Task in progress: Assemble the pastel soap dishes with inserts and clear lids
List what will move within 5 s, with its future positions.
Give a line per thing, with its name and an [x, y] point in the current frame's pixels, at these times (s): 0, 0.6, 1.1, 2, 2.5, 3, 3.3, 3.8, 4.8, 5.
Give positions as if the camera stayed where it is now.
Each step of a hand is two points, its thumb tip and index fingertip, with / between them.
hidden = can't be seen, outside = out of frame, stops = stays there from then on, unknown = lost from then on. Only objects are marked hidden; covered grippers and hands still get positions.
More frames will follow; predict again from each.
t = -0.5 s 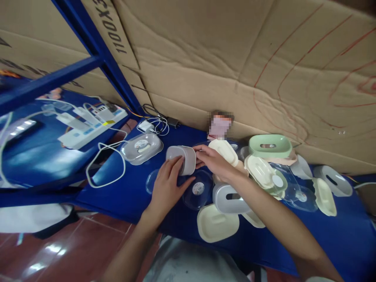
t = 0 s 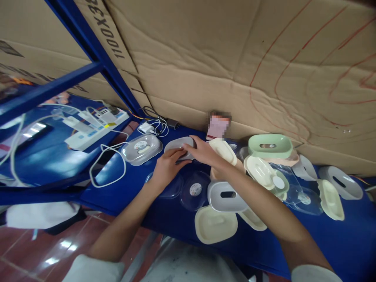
grey slotted soap dish: [179, 147] [181, 138] [179, 134] stops
grey slotted soap dish: [144, 150] [144, 150] [147, 151] [189, 146] [195, 154] [230, 154] [232, 152] [228, 164] stops
grey slotted soap dish: [227, 197] [227, 197] [227, 197] [227, 197] [227, 197] [227, 197] [227, 197] [235, 194] [229, 233] [234, 234]
clear lid with sticker: [141, 147] [141, 147] [143, 150] [179, 147] [186, 155] [181, 150] [182, 153] [176, 157] stops
left hand: [191, 160]/[187, 152] [171, 144]/[175, 134] [149, 158]/[140, 142] [178, 157]/[179, 144] [190, 169]/[184, 151] [190, 161]/[180, 146] [192, 166]/[186, 148] [210, 241]/[213, 227] [212, 240]/[219, 236] [219, 247]/[226, 236]
right hand: [181, 144]/[188, 135] [187, 158]/[181, 142] [172, 164]/[165, 145] [210, 156]/[207, 155] [203, 158]/[209, 147] [237, 151]/[230, 161] [251, 159]/[251, 173] [244, 214]/[234, 202] [280, 207]/[287, 197] [289, 212]/[289, 206]

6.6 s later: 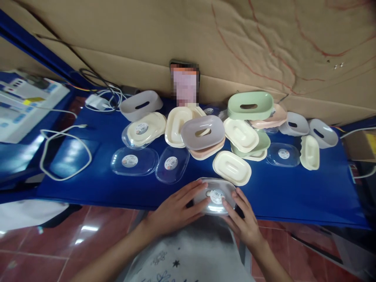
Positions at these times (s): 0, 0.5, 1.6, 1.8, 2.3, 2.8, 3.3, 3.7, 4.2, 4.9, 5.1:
grey slotted soap dish: [203, 132] [203, 132] [217, 174] [211, 184] [212, 180] [212, 179] [212, 183] [215, 180] [214, 181] [221, 190] [250, 187]
grey slotted soap dish: [215, 197] [247, 207] [292, 184] stops
cream oval insert tray: [232, 168] [232, 168] [200, 191] hidden hidden hidden hidden hidden hidden hidden hidden
clear lid with sticker: [216, 197] [252, 208] [299, 183] stops
clear lid with sticker: [133, 161] [133, 161] [133, 161] [133, 161] [133, 161] [129, 171] [208, 183] [215, 179] [215, 180] [222, 189] [253, 187]
left hand: [200, 210]/[211, 201] [210, 207]/[218, 192] [194, 198]/[200, 190] [194, 197]/[200, 189] [174, 178]/[175, 168] [129, 184]/[128, 169] [198, 201]/[204, 181] [208, 194]/[217, 177] [205, 197]/[214, 180] [205, 200]/[213, 187] [182, 181]/[180, 167]
right hand: [227, 211]/[224, 203] [258, 223]/[260, 215] [222, 192]/[215, 186] [216, 203]/[207, 196] [215, 200]/[207, 189] [219, 196]/[215, 183] [220, 200]/[229, 185] [224, 196]/[224, 183] [225, 195]/[223, 184] [232, 202]/[229, 190] [254, 206]/[261, 194]

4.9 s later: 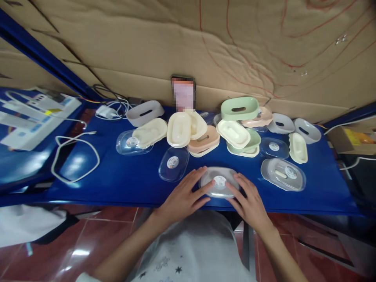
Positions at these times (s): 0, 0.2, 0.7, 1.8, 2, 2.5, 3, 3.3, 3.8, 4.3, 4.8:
grey slotted soap dish: [219, 183] [246, 180] [247, 172] stops
pink slotted soap dish: [205, 139] [205, 139] [205, 139] [204, 165] [206, 178] [207, 182] [204, 181] [205, 182] [206, 179] [179, 184] [112, 171]
cream oval insert tray: [233, 134] [233, 134] [231, 132] [208, 185] hidden hidden hidden hidden hidden hidden hidden
clear lid with sticker: [220, 182] [248, 179] [253, 172] stops
clear lid with sticker: [173, 163] [174, 162] [178, 173] [166, 162] [166, 162] [166, 164] [202, 177] [204, 182] [206, 178] [177, 182] [104, 169]
left hand: [205, 193]/[212, 179] [183, 177]/[181, 163] [165, 186]/[175, 176] [190, 184]/[203, 176] [192, 195]/[201, 188] [166, 178]/[171, 165] [200, 196]/[201, 183] [194, 196]/[203, 189] [198, 195]/[205, 186] [177, 198]/[173, 186] [114, 182]/[98, 170]
right hand: [231, 196]/[226, 183] [251, 198]/[256, 184] [228, 144]/[229, 133] [215, 194]/[224, 180] [215, 197]/[210, 185] [216, 196]/[207, 186] [213, 195]/[211, 178] [218, 192]/[210, 182] [220, 191]/[214, 177] [204, 198]/[198, 180] [188, 164]/[186, 148]

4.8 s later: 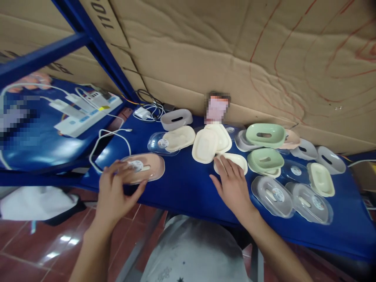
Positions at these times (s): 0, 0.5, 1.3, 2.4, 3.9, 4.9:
green slotted soap dish: [266, 161] [266, 161] [264, 158] [230, 178] [232, 173] [228, 186]
cream oval insert tray: [205, 146] [201, 163] [192, 170] [190, 171] [190, 177] [189, 168]
cream oval insert tray: [231, 164] [231, 164] [231, 181] hidden hidden hidden
clear lid with sticker: [163, 143] [163, 143] [163, 143] [163, 143] [230, 172] [228, 190]
left hand: [144, 180]/[136, 167] [188, 170]/[197, 163] [220, 195]/[226, 194] [190, 189]/[201, 180] [199, 187]/[202, 172] [211, 201]/[217, 191]
right hand: [212, 175]/[213, 159] [219, 187]/[217, 172] [259, 167]/[258, 160] [228, 196]/[219, 183] [235, 189]/[237, 173] [231, 207]/[227, 195]

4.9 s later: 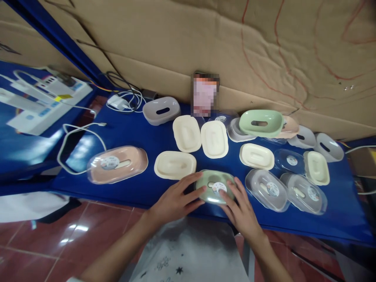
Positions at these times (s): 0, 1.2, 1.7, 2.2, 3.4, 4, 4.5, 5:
green slotted soap dish: [215, 187] [191, 149] stops
green slotted soap dish: [260, 123] [260, 123] [260, 123] [261, 122] [217, 185] [217, 183] [214, 182] [218, 185]
cream oval insert tray: [175, 165] [201, 203] [196, 186] [186, 178] [171, 174] stops
cream oval insert tray: [214, 139] [211, 134] [238, 166] [229, 174] hidden hidden hidden hidden
clear lid with sticker: [218, 188] [193, 147] stops
clear lid with sticker: [222, 121] [222, 121] [222, 121] [222, 121] [222, 121] [221, 124] [219, 175] [220, 184]
left hand: [200, 199]/[206, 189] [199, 222]/[202, 218] [199, 201]/[201, 196] [207, 201]/[217, 193] [205, 198]/[214, 192] [207, 199]/[208, 191] [204, 195]/[205, 175] [205, 196]/[210, 183]
right hand: [223, 202]/[218, 192] [214, 143]/[219, 131] [255, 172]/[249, 163] [261, 140]/[259, 127] [224, 209]/[213, 196] [232, 125]/[225, 120] [224, 191]/[223, 175] [218, 200]/[212, 189]

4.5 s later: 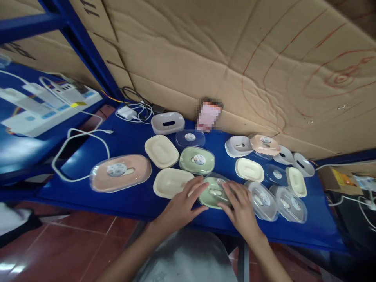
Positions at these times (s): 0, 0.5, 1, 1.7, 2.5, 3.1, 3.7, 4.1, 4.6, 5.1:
grey slotted soap dish: [239, 146] [239, 146] [239, 146] [239, 146] [242, 172] [209, 196] stops
green slotted soap dish: [214, 193] [217, 196] [224, 167] stops
cream oval insert tray: [162, 151] [162, 151] [162, 151] [163, 149] [178, 156] stops
cream oval insert tray: [173, 183] [173, 183] [178, 188] [209, 198] [210, 198] hidden hidden hidden hidden hidden
clear lid with sticker: [220, 186] [220, 194] [227, 166] stops
clear lid with sticker: [190, 138] [190, 138] [190, 138] [190, 138] [190, 138] [190, 138] [192, 139] [192, 139] [198, 153] [210, 194]
left hand: [205, 205]/[208, 184] [206, 205]/[212, 192] [187, 207]/[194, 197] [167, 163]/[170, 156] [198, 213]/[204, 196] [194, 210]/[202, 193] [178, 146]/[188, 135] [183, 149]/[191, 136] [183, 167]/[187, 149] [198, 211]/[207, 194]
right hand: [223, 201]/[223, 185] [217, 211]/[213, 198] [226, 183]/[230, 165] [240, 203]/[233, 190] [246, 189]/[241, 179] [210, 215]/[200, 206] [216, 216]/[208, 206] [216, 218]/[208, 207] [217, 216]/[219, 201] [217, 213]/[216, 198]

